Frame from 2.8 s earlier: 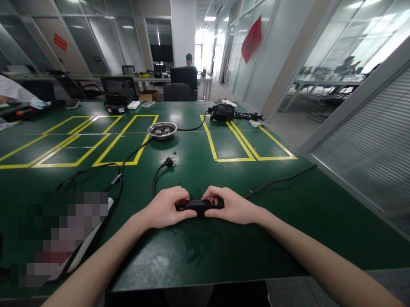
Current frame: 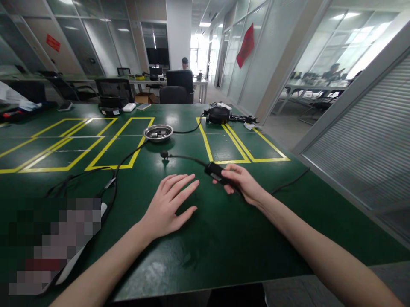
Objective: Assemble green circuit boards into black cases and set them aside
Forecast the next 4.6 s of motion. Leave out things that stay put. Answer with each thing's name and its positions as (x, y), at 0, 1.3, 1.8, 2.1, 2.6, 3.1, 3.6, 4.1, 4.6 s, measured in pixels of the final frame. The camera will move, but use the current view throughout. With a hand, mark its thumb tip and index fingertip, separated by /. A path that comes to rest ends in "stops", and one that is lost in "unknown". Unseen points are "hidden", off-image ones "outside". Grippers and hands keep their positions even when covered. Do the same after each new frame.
green circuit board with black power cord: (217, 173) (260, 157) (264, 159) (264, 159) (263, 159) (263, 159) (202, 210) (205, 196) (197, 201)
black case top cover: (217, 171) (260, 155) (267, 151) (271, 155) (252, 165) (228, 179) (195, 197) (190, 186) (190, 186)
black case bottom shell: (215, 176) (258, 158) (261, 161) (261, 161) (256, 160) (251, 160) (190, 217) (202, 220) (202, 220)
left hand: (194, 205)/(201, 184) (193, 207)/(201, 200) (193, 207)/(201, 201) (193, 208)/(201, 202) (193, 209)/(200, 204) (193, 209)/(201, 205) (201, 225)/(199, 204) (188, 214)/(196, 197) (186, 213)/(195, 196)
right hand: (220, 171)/(228, 174) (258, 160)/(260, 157) (269, 153)/(269, 154) (264, 156)/(272, 150) unknown

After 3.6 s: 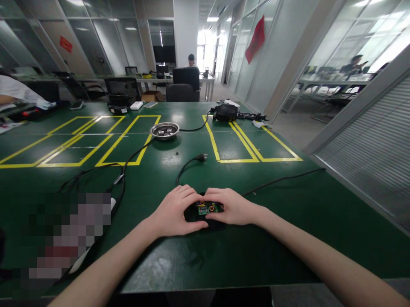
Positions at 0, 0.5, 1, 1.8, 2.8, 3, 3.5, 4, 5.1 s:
green circuit board with black power cord: (208, 208) (212, 194) (203, 199) (201, 196) (201, 200) (201, 199) stops
black case top cover: (201, 195) (197, 184) stops
black case bottom shell: (197, 215) (208, 218) (208, 218) (204, 210) (202, 205) (202, 205) (203, 201) stops
left hand: (208, 223)/(206, 203) (194, 212)/(202, 195) (192, 211)/(201, 194) (190, 204)/(202, 189) (187, 200)/(191, 202) (188, 198)/(191, 201) (188, 195)/(191, 198) (189, 195)/(194, 195) (190, 197)/(193, 201)
right hand: (206, 216)/(197, 205) (222, 194)/(222, 192) (210, 199)/(215, 200) (209, 195)/(214, 197) (214, 201)/(216, 202) (215, 199)/(214, 200) (215, 197)/(214, 197) (219, 197)/(215, 196) (216, 198)/(216, 201)

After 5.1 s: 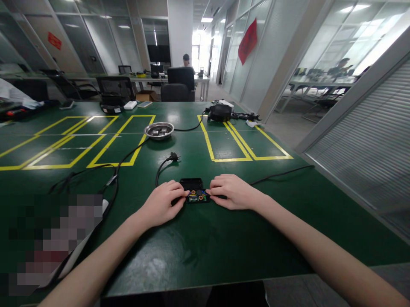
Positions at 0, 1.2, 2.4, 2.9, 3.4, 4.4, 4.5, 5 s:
black case top cover: (191, 183) (196, 185) (198, 189) (198, 193) (195, 192) (196, 190) (196, 190) (198, 193)
left hand: (185, 197)/(188, 200) (183, 187)/(186, 188) (184, 189)/(190, 188) (187, 203)/(192, 193) (192, 199)/(196, 186) (195, 196)/(197, 185) (194, 198)/(196, 185) (198, 200)/(195, 194)
right hand: (210, 197)/(211, 200) (208, 188)/(205, 179) (208, 192)/(204, 190) (207, 199)/(206, 196) (203, 198)/(192, 188) (201, 199)/(193, 185) (200, 197)/(195, 187) (200, 198)/(195, 191)

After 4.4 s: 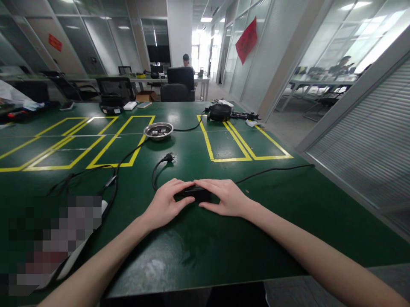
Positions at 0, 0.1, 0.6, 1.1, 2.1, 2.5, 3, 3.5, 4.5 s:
green circuit board with black power cord: (195, 194) (195, 193) (197, 196) (198, 195) (267, 152) stops
black case top cover: (195, 191) (195, 190) (197, 193) (197, 194) (266, 149) (267, 150) (270, 148) (274, 148) (267, 148)
black case bottom shell: (199, 198) (197, 196) (197, 199) (200, 199) (266, 154) (261, 151) (262, 154) (260, 152) (257, 155)
left hand: (194, 197)/(197, 185) (194, 198)/(196, 186) (197, 201)/(195, 194) (194, 196)/(198, 179) (191, 199)/(199, 183) (191, 200)/(199, 185) (190, 200)/(198, 187) (190, 200)/(198, 189) (192, 201)/(199, 194)
right hand: (200, 200)/(192, 186) (199, 198)/(195, 187) (199, 198)/(195, 191) (203, 202)/(190, 188) (261, 153)/(267, 145) (262, 153)/(269, 145) (272, 150)/(277, 149) (264, 152)/(270, 147) (261, 155)/(266, 150)

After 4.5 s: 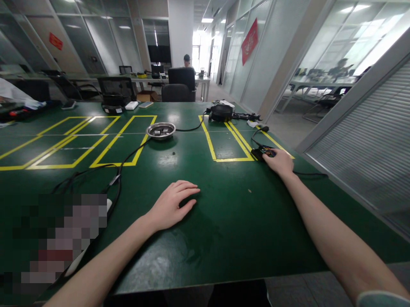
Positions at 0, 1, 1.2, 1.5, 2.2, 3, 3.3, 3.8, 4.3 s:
green circuit board with black power cord: (269, 153) (202, 200) (201, 200) (199, 201) (200, 197) (197, 205) (198, 201) stops
black case top cover: (268, 148) (198, 193) (199, 185) stops
black case bottom shell: (258, 155) (200, 221) (200, 221) (200, 221) (198, 212) (198, 212) (198, 206) stops
left hand: (194, 200)/(202, 193) (196, 215)/(198, 198) (195, 214)/(197, 199) (197, 211)/(200, 194) (193, 201)/(191, 197) (187, 205)/(183, 208) (187, 202)/(186, 205) (185, 199)/(186, 203) (184, 199)/(182, 205)
right hand: (262, 155)/(266, 150) (207, 209)/(198, 196) (208, 207)/(199, 197) (203, 205)/(195, 199) (201, 206)/(195, 194) (210, 206)/(210, 207) (210, 201)/(209, 202) (212, 199)/(208, 199) (212, 200)/(211, 203)

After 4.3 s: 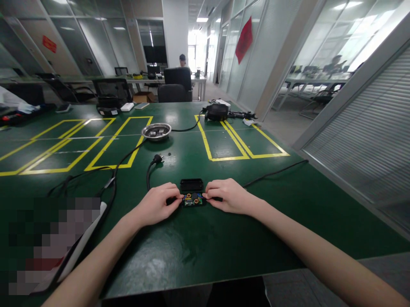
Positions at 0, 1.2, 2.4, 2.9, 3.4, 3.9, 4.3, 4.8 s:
black case top cover: (192, 184) (191, 186) (191, 194) (192, 195) (193, 197) (194, 198) (194, 194) (194, 194)
left hand: (179, 199)/(178, 206) (179, 188)/(182, 188) (180, 188)/(180, 195) (183, 194)/(183, 196) (188, 199)/(188, 196) (190, 203)/(187, 198) (191, 201)/(190, 196) (193, 199)/(191, 194)
right hand: (208, 199)/(207, 202) (202, 186)/(203, 187) (201, 192)/(204, 190) (202, 201)/(200, 194) (198, 205)/(194, 194) (198, 207)/(193, 194) (196, 202)/(197, 195) (197, 200)/(194, 194)

